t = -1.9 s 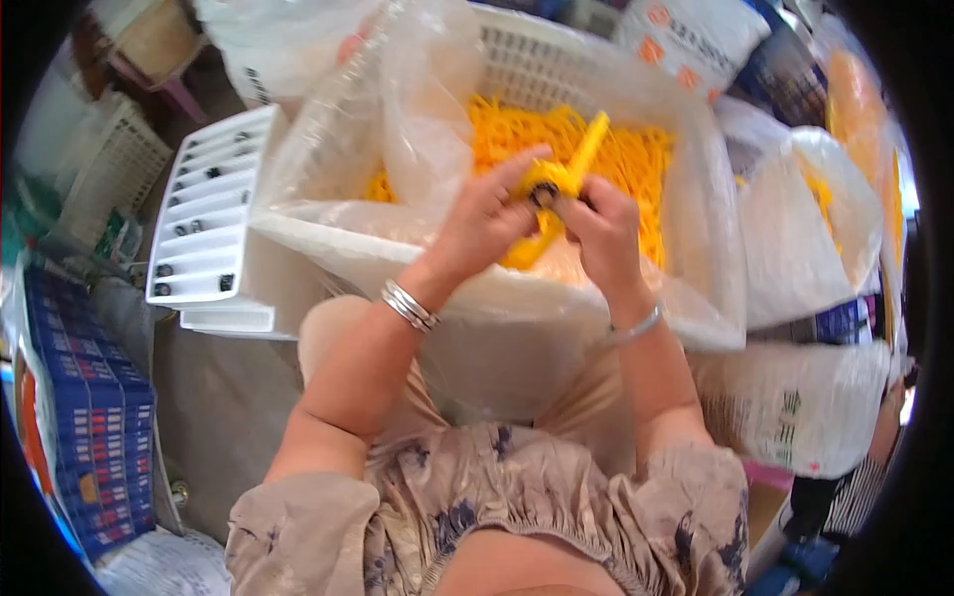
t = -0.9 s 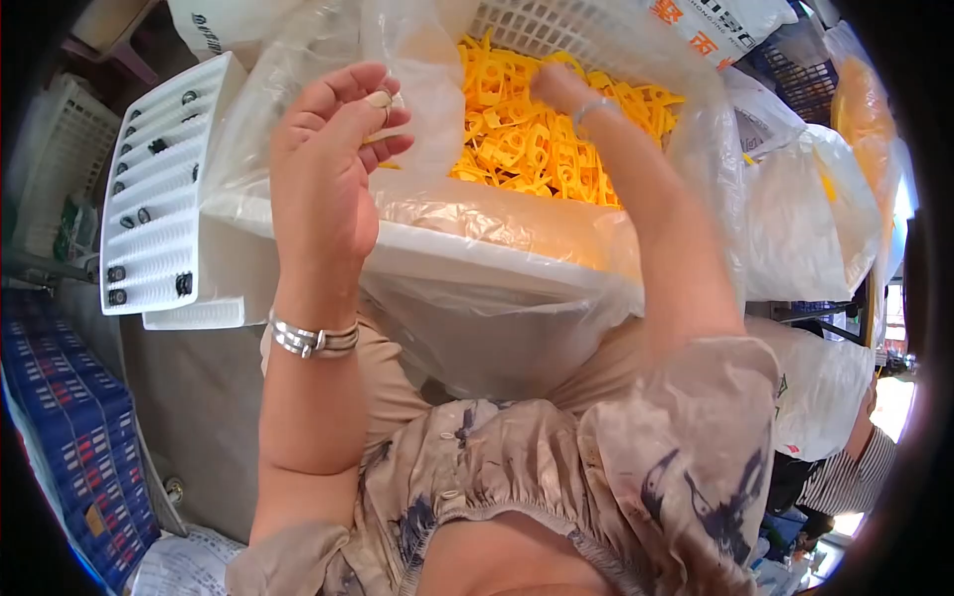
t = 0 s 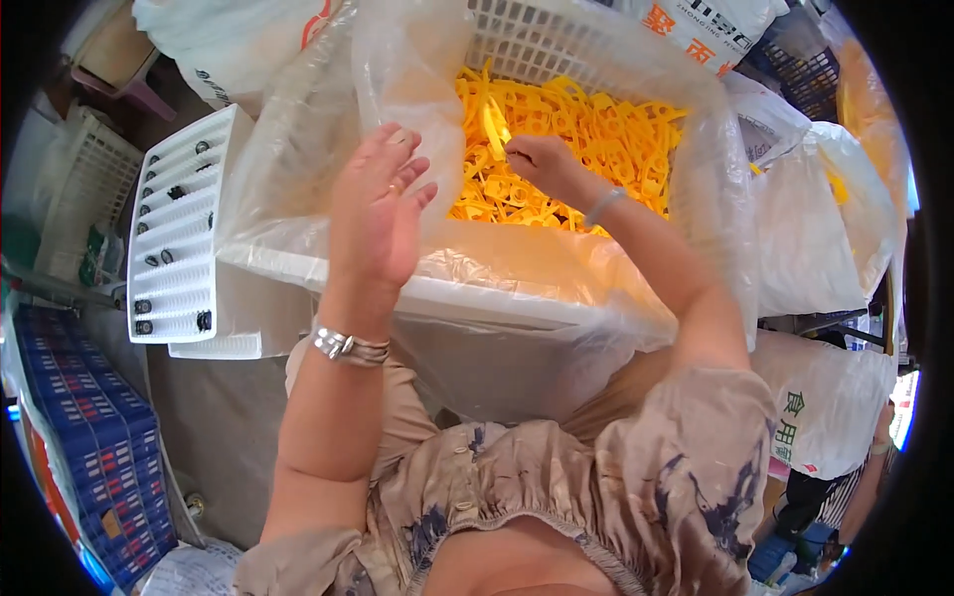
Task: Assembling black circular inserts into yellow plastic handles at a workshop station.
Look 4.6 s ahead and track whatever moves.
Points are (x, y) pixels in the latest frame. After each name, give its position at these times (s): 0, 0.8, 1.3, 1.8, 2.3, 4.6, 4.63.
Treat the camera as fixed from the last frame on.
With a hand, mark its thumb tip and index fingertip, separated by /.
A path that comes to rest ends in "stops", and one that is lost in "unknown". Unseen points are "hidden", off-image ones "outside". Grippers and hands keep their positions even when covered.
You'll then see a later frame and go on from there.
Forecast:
yellow plastic handle: (495, 128) (576, 237) (562, 221) (570, 237) (582, 230) (603, 236) (597, 233)
black circular insert: hidden hidden (575, 235) (569, 249) (607, 234) (607, 217) (600, 213)
left hand: (413, 143)/(413, 122) (593, 242)/(583, 211) (572, 193)/(578, 180) (578, 194)/(586, 196) (543, 178)/(590, 189) (591, 225)/(602, 190) (592, 224)/(603, 188)
right hand: (521, 166)/(518, 161) (640, 250)/(650, 182) (632, 230)/(635, 199) (587, 262)/(585, 247) (616, 250)/(626, 234) (624, 224)/(616, 219) (623, 221)/(615, 215)

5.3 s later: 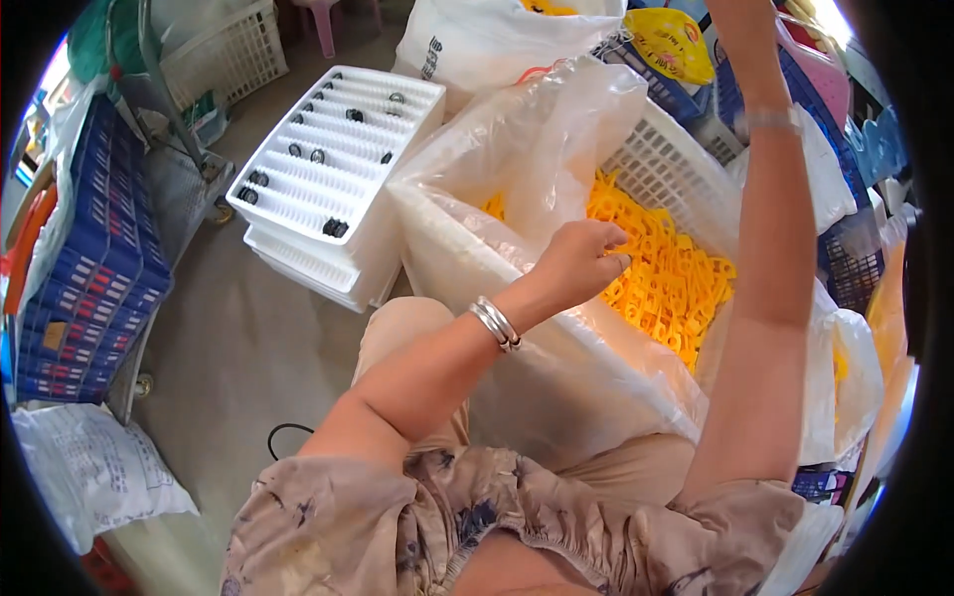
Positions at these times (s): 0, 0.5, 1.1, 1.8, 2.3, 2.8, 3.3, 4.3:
black circular insert: hidden hidden hidden (320, 233) (363, 206) hidden hidden hidden
left hand: (622, 260)/(622, 245) (579, 207)/(592, 175) (501, 169)/(503, 131) (505, 163)/(511, 132) (511, 166)/(515, 136) (511, 163)/(513, 133) (512, 166)/(518, 136) (559, 206)/(571, 193)
right hand: outside (384, 205)/(367, 200) (329, 235)/(326, 235) (324, 215)/(319, 216) (346, 159)/(339, 172) (328, 241)/(321, 243) (322, 221)/(325, 218) (599, 293)/(595, 287)

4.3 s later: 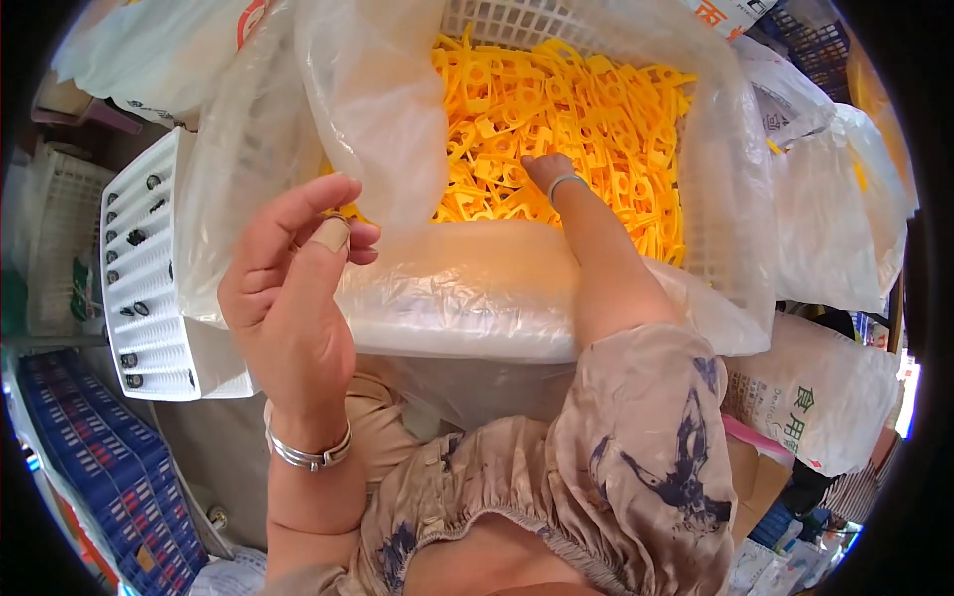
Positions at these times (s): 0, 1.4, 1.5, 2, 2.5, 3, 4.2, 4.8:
yellow plastic handle: hidden (569, 343) (570, 337) (563, 297) (549, 313) (565, 281) (576, 264) (587, 268)
black circular insert: hidden (639, 322) (633, 309) (611, 257) (559, 314) (628, 254) (601, 250) (601, 243)
left hand: (321, 233)/(334, 184) (605, 278)/(607, 279) (599, 271)/(599, 269) (588, 247)/(582, 248) (538, 185)/(612, 226) (555, 203)/(612, 241) (549, 196)/(590, 213) (568, 207)/(597, 214)
right hand: (540, 172)/(533, 165) (595, 328)/(643, 267) (590, 318)/(640, 256) (590, 281)/(623, 243) (573, 322)/(558, 310) (631, 268)/(643, 238) (611, 264)/(619, 246) (609, 259)/(621, 244)

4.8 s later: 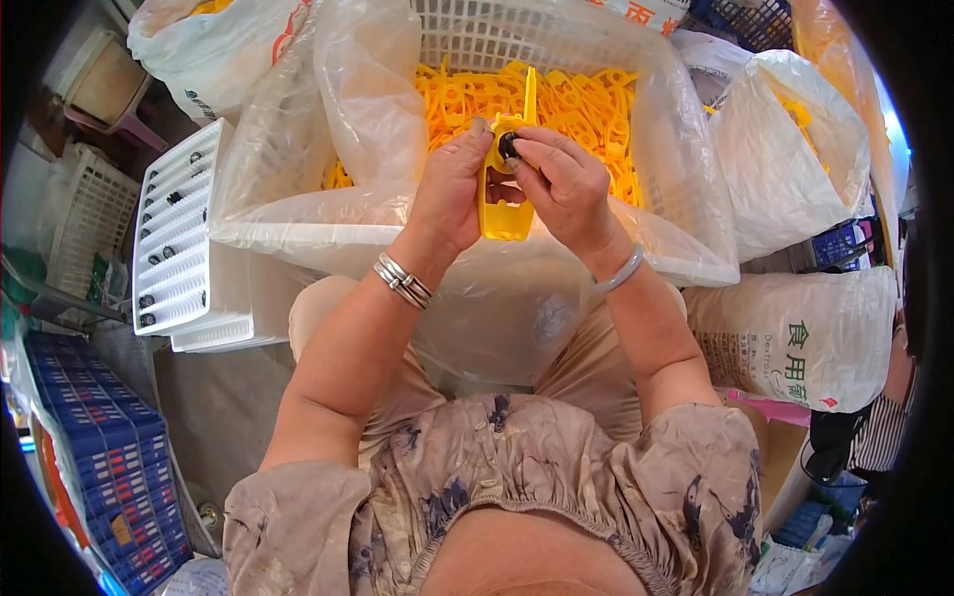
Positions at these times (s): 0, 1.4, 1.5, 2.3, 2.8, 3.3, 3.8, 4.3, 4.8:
yellow plastic handle: (508, 171) (510, 167) (509, 163) (511, 160) (511, 165) (507, 170) (491, 162) (426, 160) hidden
black circular insert: (510, 146) (516, 135) (509, 135) (512, 138) (511, 146) (508, 154) (495, 145) (426, 150) hidden
left hand: (483, 128)/(506, 132) (492, 129)/(513, 125) (502, 138)/(516, 125) (499, 138)/(514, 114) (497, 149)/(504, 122) (493, 154)/(500, 130) (483, 151)/(492, 127) (411, 165)/(407, 120) (262, 138)/(250, 111)
right hand: (522, 161)/(522, 141) (525, 159)/(522, 141) (526, 162)/(520, 143) (540, 142)/(529, 132) (534, 145)/(530, 148) (532, 153)/(527, 156) (516, 142)/(513, 149) (441, 152)/(437, 140) outside

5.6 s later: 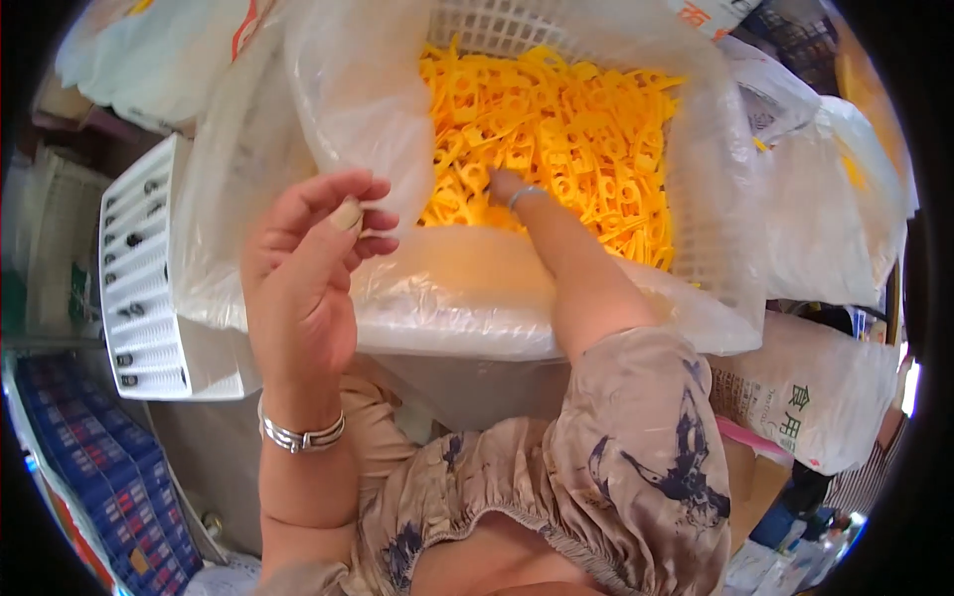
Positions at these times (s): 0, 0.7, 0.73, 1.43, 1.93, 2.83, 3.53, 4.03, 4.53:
yellow plastic handle: hidden (442, 154) (452, 157) (414, 186) (512, 300) (535, 253) (516, 249) (520, 256) (532, 271)
yellow plastic handle: hidden (492, 137) (500, 139) (559, 186) (516, 216) (549, 278) (529, 264) (537, 267) (549, 286)
black circular insert: hidden hidden hidden hidden hidden (583, 270) (556, 256) (536, 226) (536, 253)
left hand: (327, 219)/(343, 181) (398, 178)/(385, 138) (415, 174)/(398, 133) (411, 152)/(427, 105) (519, 228)/(543, 202) (551, 228)/(566, 208) (511, 186)/(545, 182) (507, 179)/(553, 192) (514, 189)/(572, 206)
right hand: (479, 198)/(469, 175) (521, 154)/(522, 148) (525, 157)/(528, 151) (574, 184)/(572, 190) (525, 194)/(532, 197) (629, 228)/(582, 145) (573, 268)/(563, 252) (573, 223)/(563, 210) (557, 249)/(552, 232)

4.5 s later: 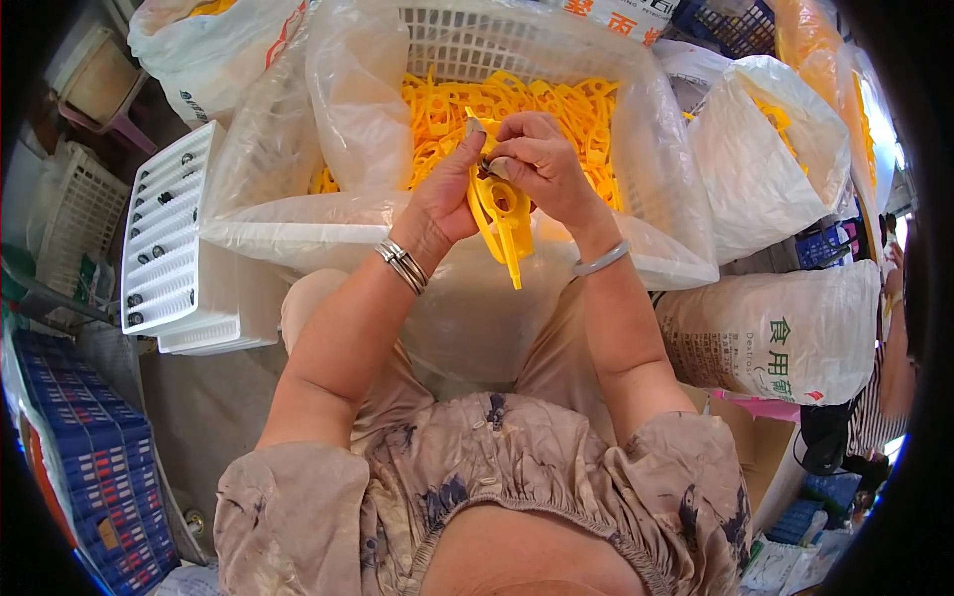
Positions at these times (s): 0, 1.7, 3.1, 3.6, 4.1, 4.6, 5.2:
yellow plastic handle: (489, 186) (498, 223) (501, 213) (494, 202) (497, 195) (498, 195) (489, 189)
yellow plastic handle: (504, 198) (502, 180) (505, 168) stops
black circular insert: (489, 168) (520, 171) (507, 145) stops
left hand: (470, 124)/(514, 139) (478, 142)/(521, 149) (495, 161)/(497, 128) (491, 158)/(492, 133) (498, 161)/(498, 130) (500, 164)/(495, 127) (496, 156)/(494, 130)
right hand: (504, 166)/(498, 151) (519, 160)/(523, 146) (518, 152)/(522, 141) (514, 157)/(519, 146) (526, 157)/(531, 148) (528, 157)/(532, 147) (520, 160)/(527, 153)

